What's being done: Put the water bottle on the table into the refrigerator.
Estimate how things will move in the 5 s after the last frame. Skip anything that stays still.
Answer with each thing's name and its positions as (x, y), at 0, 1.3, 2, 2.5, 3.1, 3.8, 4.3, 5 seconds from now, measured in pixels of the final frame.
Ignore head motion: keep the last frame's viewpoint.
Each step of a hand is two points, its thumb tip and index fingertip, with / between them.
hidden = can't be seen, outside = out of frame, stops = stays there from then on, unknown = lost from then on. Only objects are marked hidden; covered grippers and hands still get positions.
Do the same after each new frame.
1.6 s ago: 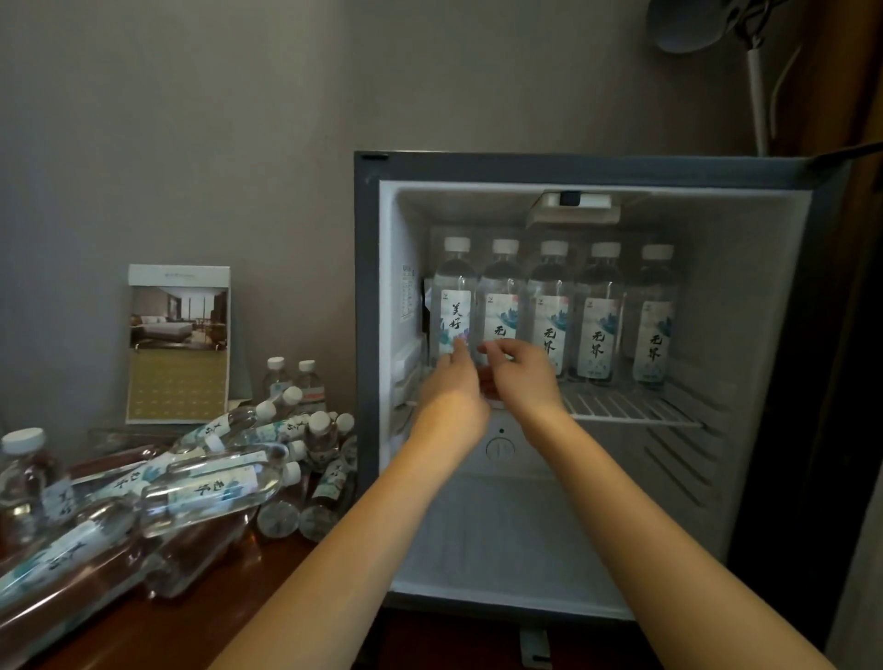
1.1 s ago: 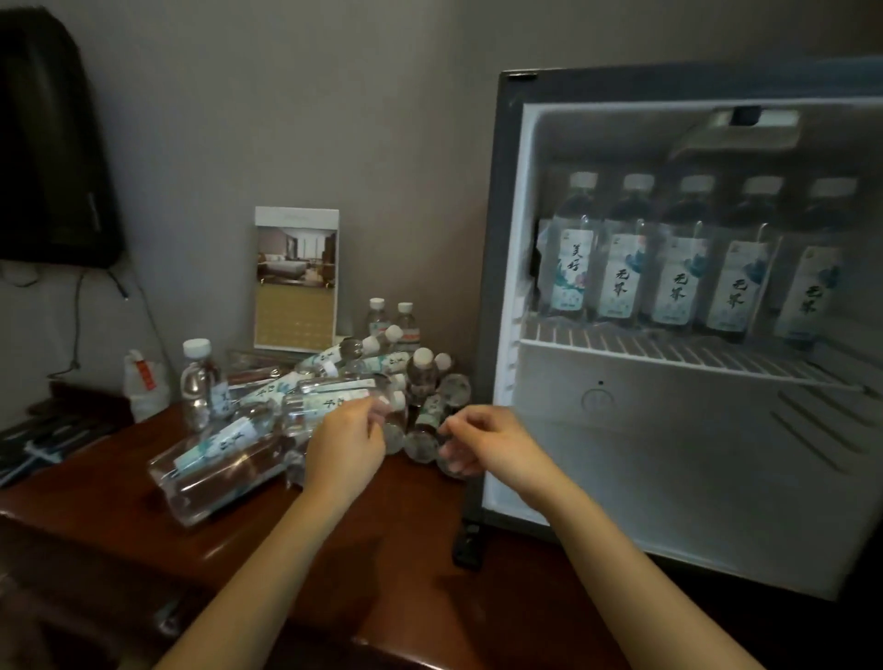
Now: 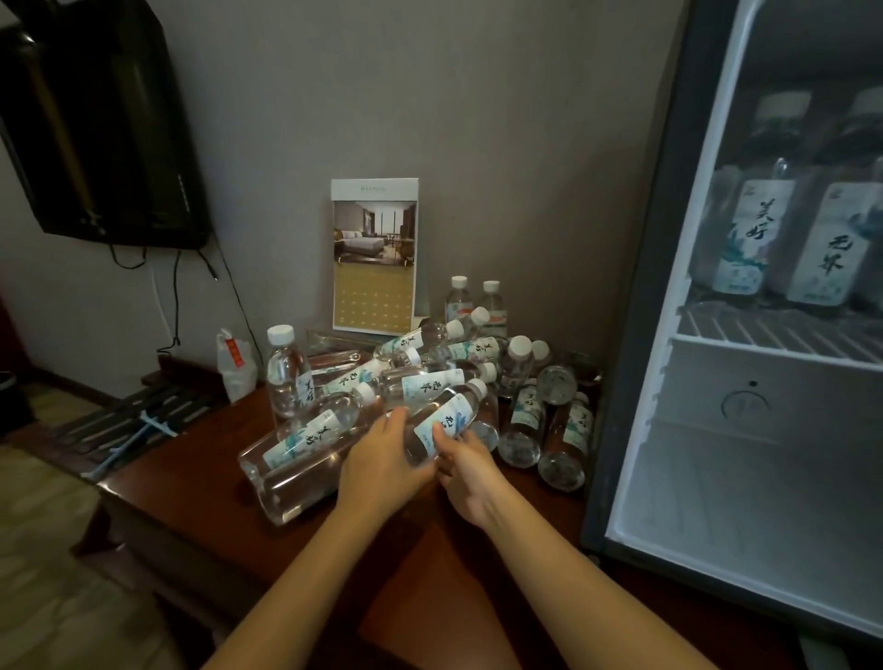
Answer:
clear water bottle with white cap: (441, 420) (821, 541) outside outside outside outside stops
left hand: (439, 455)/(415, 417) (879, 664)/(768, 484) outside/(868, 447) outside outside (778, 513)/(791, 507) (475, 473)/(482, 472) (416, 403)/(414, 357)
right hand: (424, 429)/(429, 417) (791, 588)/(805, 496) outside outside outside (848, 481)/(814, 469) (538, 477)/(522, 493) (441, 411)/(450, 394)

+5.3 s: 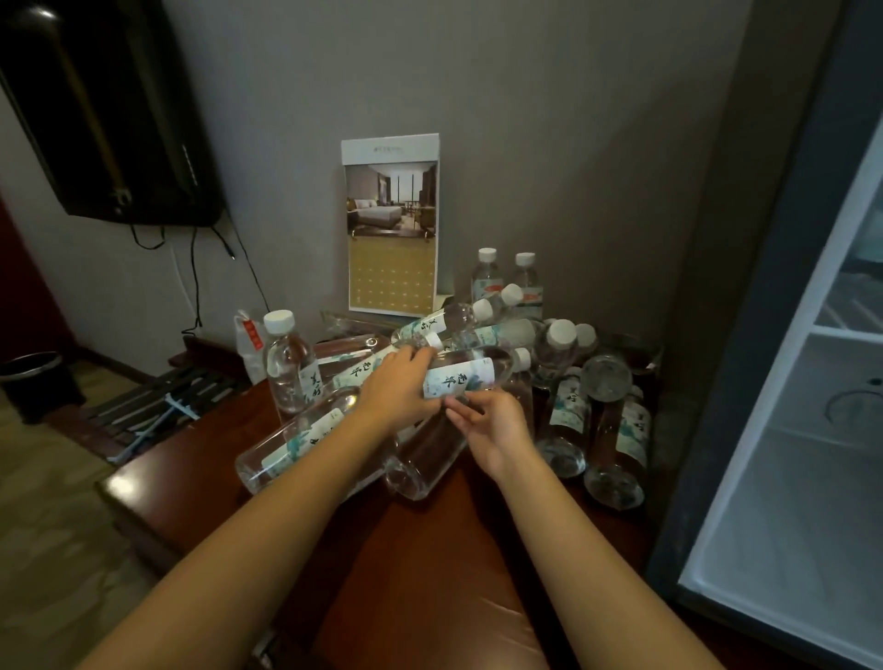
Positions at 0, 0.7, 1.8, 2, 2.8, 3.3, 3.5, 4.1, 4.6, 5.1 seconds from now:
clear water bottle with white cap: (455, 376) (440, 372) outside outside outside outside outside outside stops
clear water bottle with white cap: (325, 488) (325, 488) (325, 488) (325, 488) (325, 488) (325, 488) (325, 488) (325, 488) (335, 477) (359, 500)
left hand: (445, 396)/(435, 345) (458, 445)/(401, 367) outside outside outside outside outside (843, 612)/(882, 597) (351, 488)/(340, 454) (353, 519)/(331, 503)
right hand: (461, 405)/(465, 382) (421, 412)/(468, 349) outside outside outside outside outside outside/(866, 548) (496, 537)/(475, 564) (404, 529)/(389, 540)

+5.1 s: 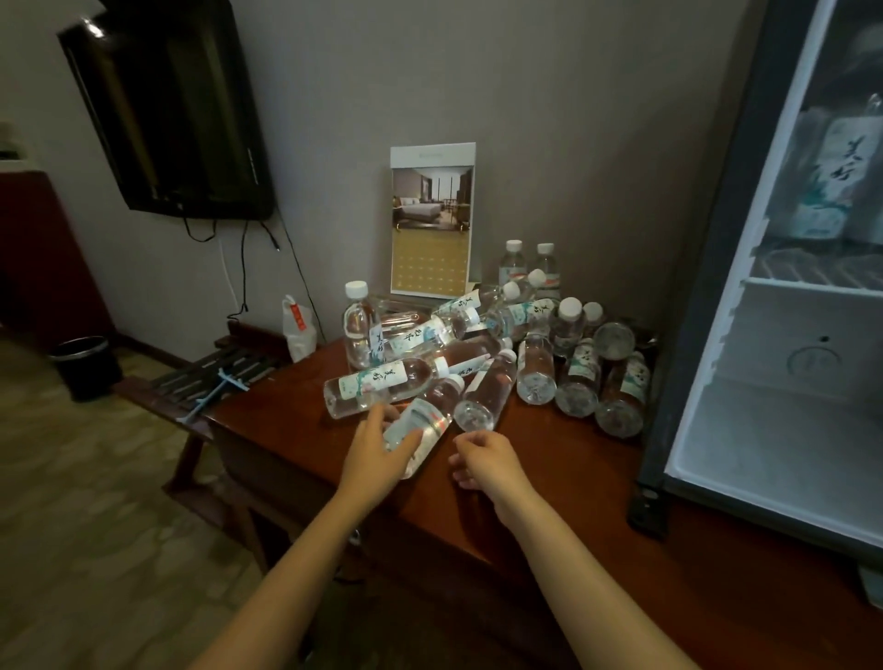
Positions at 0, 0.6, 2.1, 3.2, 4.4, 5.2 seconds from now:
clear water bottle with white cap: (421, 424) (441, 449) (869, 472) (874, 366) (873, 375) (873, 375)
left hand: (421, 431)/(404, 420) (447, 505)/(399, 407) (860, 509)/(808, 380) (881, 398)/(846, 357) (714, 484)/(729, 459) (381, 411)/(359, 374)
right hand: (460, 439)/(450, 445) (421, 429)/(461, 424) (830, 485)/(824, 427) outside (782, 422)/(752, 409) (435, 448)/(430, 435)

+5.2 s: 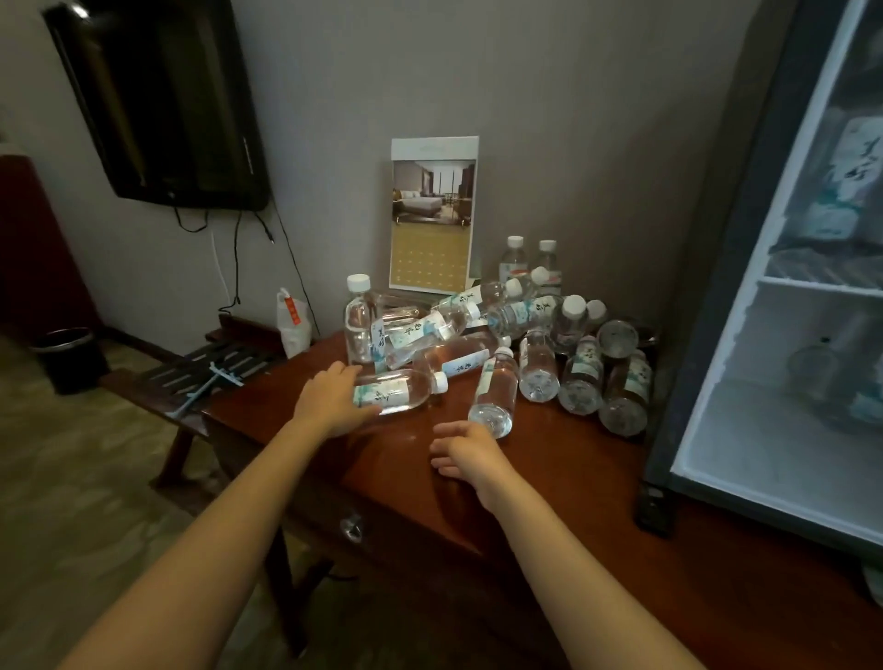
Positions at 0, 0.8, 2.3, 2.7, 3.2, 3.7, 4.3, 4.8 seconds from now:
clear water bottle with white cap: (386, 392) (401, 436) outside (830, 362) (824, 352) (823, 352) (818, 359) (818, 359)
left hand: (382, 406)/(360, 369) (407, 454)/(380, 421) outside/(853, 389) (818, 397)/(786, 353) (822, 379)/(784, 340) (829, 379)/(787, 336) (796, 449)/(784, 423) (496, 400)/(482, 387)
right hand: (439, 445)/(433, 432) (419, 457)/(413, 452) outside (827, 383)/(837, 353) (828, 374)/(809, 373) (842, 383)/(825, 378) (811, 398)/(790, 402) (537, 427)/(526, 427)

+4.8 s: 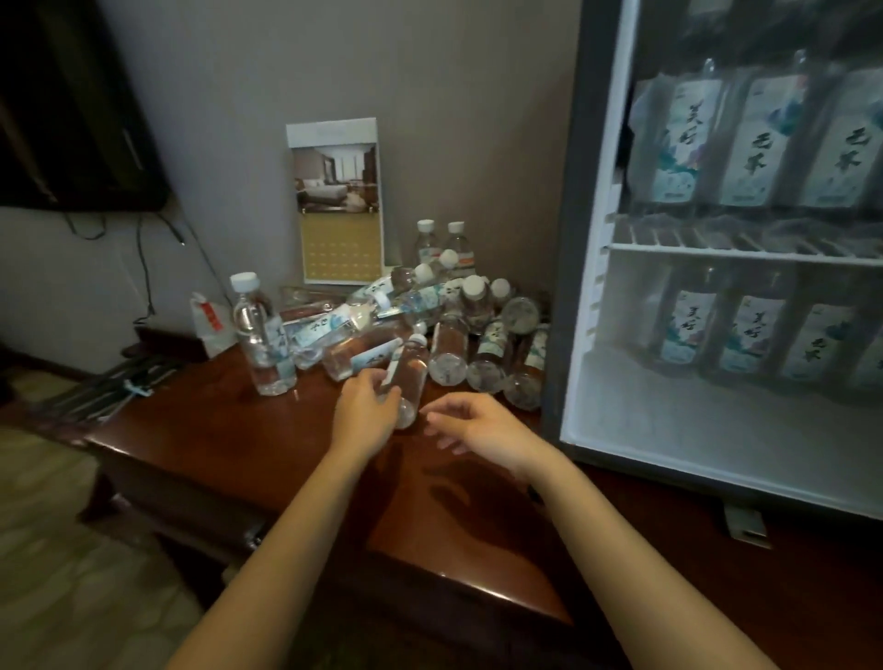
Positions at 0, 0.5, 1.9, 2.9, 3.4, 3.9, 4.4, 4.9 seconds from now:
clear water bottle with white cap: (406, 378) (399, 379) (393, 376) (679, 370) (643, 324) (628, 308) (630, 306) (632, 315)
left hand: (396, 389)/(383, 378) (398, 391)/(378, 388) (430, 424)/(402, 391) (693, 433)/(640, 359) (656, 374)/(616, 322) (635, 343)/(609, 324) (635, 341)/(605, 326) (655, 388)/(648, 341)
right hand: (426, 414)/(417, 414) (394, 364)/(412, 364) (399, 365)/(394, 359) (687, 402)/(690, 344) (650, 360)/(655, 328) (659, 370)/(645, 327) (655, 362)/(634, 322) (684, 347)/(663, 348)

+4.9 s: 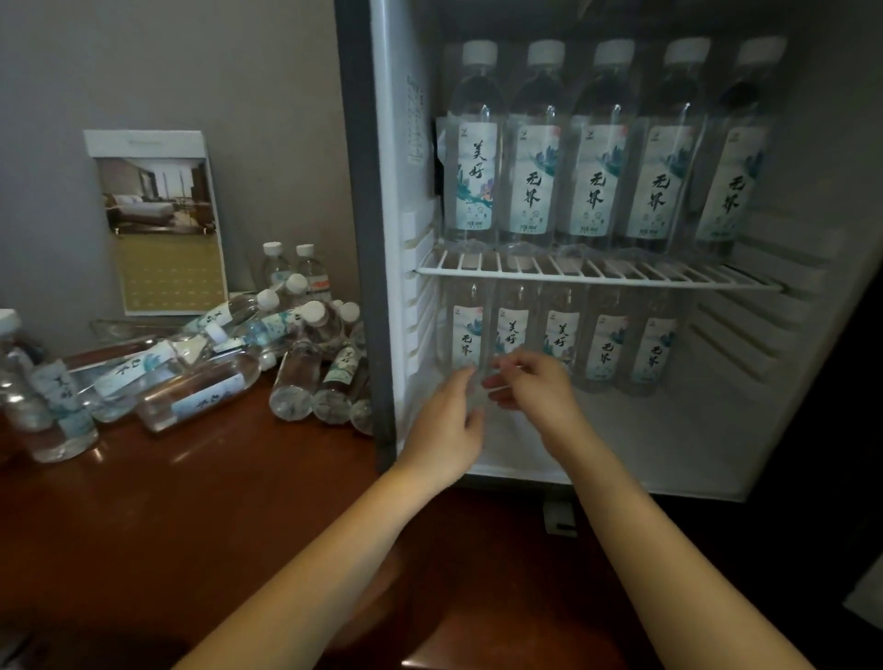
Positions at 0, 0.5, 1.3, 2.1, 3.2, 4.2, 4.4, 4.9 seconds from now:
clear water bottle with white cap: (338, 383) (338, 383) (330, 379) (313, 402) (310, 406) (242, 392) (318, 402) (597, 389)
left hand: (478, 404)/(472, 359) (287, 426)/(292, 419) (307, 394)/(315, 385) (296, 380)/(316, 403) (307, 425)/(308, 382) (259, 451)/(250, 392) (327, 476)/(309, 390) (605, 439)/(581, 364)
right hand: (502, 361)/(486, 364) (306, 439)/(292, 426) (327, 372)/(350, 370) (337, 370)/(335, 370) (307, 404)/(331, 392) (267, 427)/(273, 354) (341, 444)/(335, 370) (606, 429)/(621, 379)

